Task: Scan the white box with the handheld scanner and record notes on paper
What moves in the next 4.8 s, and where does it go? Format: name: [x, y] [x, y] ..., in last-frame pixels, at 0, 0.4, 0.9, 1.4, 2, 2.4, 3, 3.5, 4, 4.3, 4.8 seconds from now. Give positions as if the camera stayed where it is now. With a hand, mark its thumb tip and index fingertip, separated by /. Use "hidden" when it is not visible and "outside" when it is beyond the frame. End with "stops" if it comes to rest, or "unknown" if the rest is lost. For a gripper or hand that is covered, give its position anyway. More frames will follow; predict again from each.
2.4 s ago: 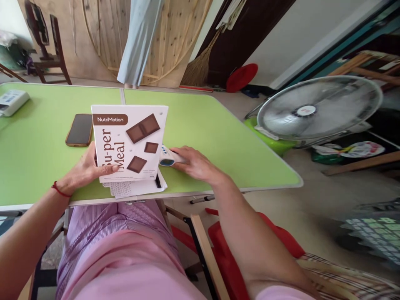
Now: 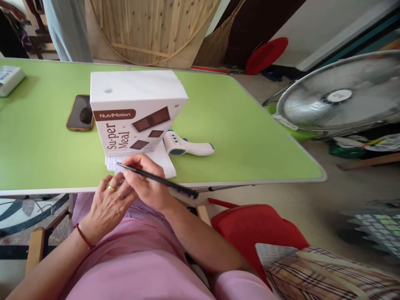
black pen: [157, 179] [181, 173] [176, 176] [174, 176] [174, 175] [175, 175] [176, 175] stops
left hand: [128, 191]/[136, 191] [128, 191]/[142, 182] stops
right hand: [127, 170]/[126, 168] [150, 169]/[152, 174] [145, 171]/[148, 176] [144, 172]/[148, 178] [145, 172]/[148, 178] [146, 171]/[149, 178] stops

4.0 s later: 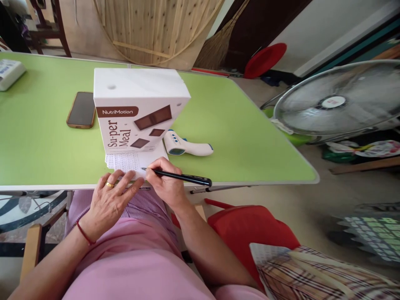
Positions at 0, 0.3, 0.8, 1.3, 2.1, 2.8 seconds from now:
white and blue handheld scanner: [187, 146] [187, 146] [187, 146] [187, 146] [187, 146] [198, 135]
black pen: [177, 176] [176, 176] [176, 175] [181, 175] [157, 154] [157, 154]
left hand: [126, 189]/[141, 180] [126, 189]/[141, 181] [126, 190]/[141, 180] [126, 189]/[140, 181] [123, 146]/[116, 120] [122, 138]/[116, 128]
right hand: [149, 169]/[150, 175] [148, 170]/[151, 176] [147, 169]/[149, 175] [151, 168]/[151, 173] [161, 137]/[152, 138] [187, 149]/[191, 135]

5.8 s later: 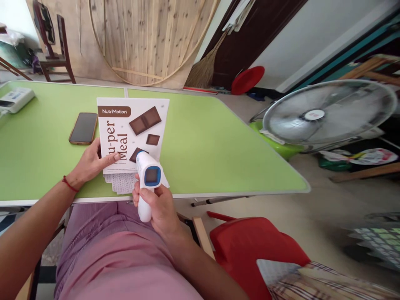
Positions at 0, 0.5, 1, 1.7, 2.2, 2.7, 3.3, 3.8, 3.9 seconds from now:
white Super Meal box: [131, 136] [131, 136] [131, 136] [123, 125] [127, 130] stops
white and blue handheld scanner: hidden [148, 183] [148, 183] [177, 157] [167, 153] [176, 155] stops
black pen: [152, 166] [152, 166] [152, 166] [152, 166] [152, 166] [152, 168] [165, 184] [172, 191] [170, 191]
left hand: [122, 155]/[116, 146] [123, 157]/[116, 146] [123, 156]/[114, 145] [118, 150]/[107, 134] [119, 152]/[111, 142] [112, 179]/[107, 166] [127, 199]/[138, 190] [131, 201]/[140, 192] [130, 201]/[139, 192]

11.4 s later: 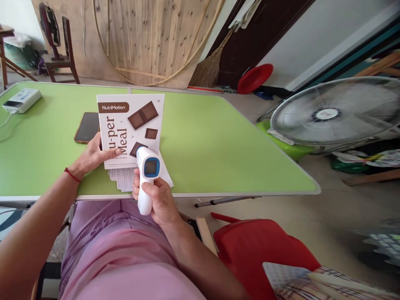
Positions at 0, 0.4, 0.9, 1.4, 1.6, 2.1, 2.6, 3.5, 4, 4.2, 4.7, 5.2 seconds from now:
white and blue handheld scanner: [147, 176] [146, 176] [146, 177] [150, 177] [166, 170] [172, 149] [178, 154] stops
black pen: [154, 167] [154, 167] [154, 167] [154, 167] [154, 167] [154, 167] [154, 167] [170, 188] [173, 189] stops
left hand: [122, 152]/[117, 139] [122, 152]/[118, 140] [123, 154]/[117, 140] [123, 154]/[115, 140] [122, 154]/[114, 139] [122, 152]/[112, 134] [117, 150]/[105, 134] [129, 198]/[140, 189] stops
right hand: [138, 185]/[138, 187] [138, 186]/[138, 187] [137, 187]/[138, 187] [141, 186]/[139, 182] [160, 182]/[157, 179] [175, 158]/[170, 146] [162, 155]/[154, 157] [146, 182]/[148, 183] [148, 184]/[151, 188] stops

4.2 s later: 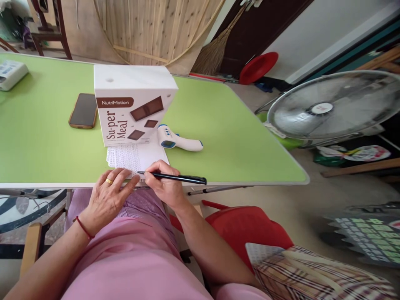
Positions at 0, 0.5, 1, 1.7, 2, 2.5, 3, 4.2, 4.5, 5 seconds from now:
black pen: [172, 177] [172, 177] [173, 177] [174, 178] [174, 178] [177, 179] [178, 180] [178, 179] [177, 179] [189, 183]
right hand: [146, 173]/[149, 177] [147, 173]/[149, 178] [147, 172]/[151, 179] [149, 172]/[151, 178] [150, 172]/[152, 179] [151, 171]/[153, 178] [151, 173]/[152, 178] [152, 173]/[154, 178] [151, 173]/[153, 179] [161, 166]/[159, 164]

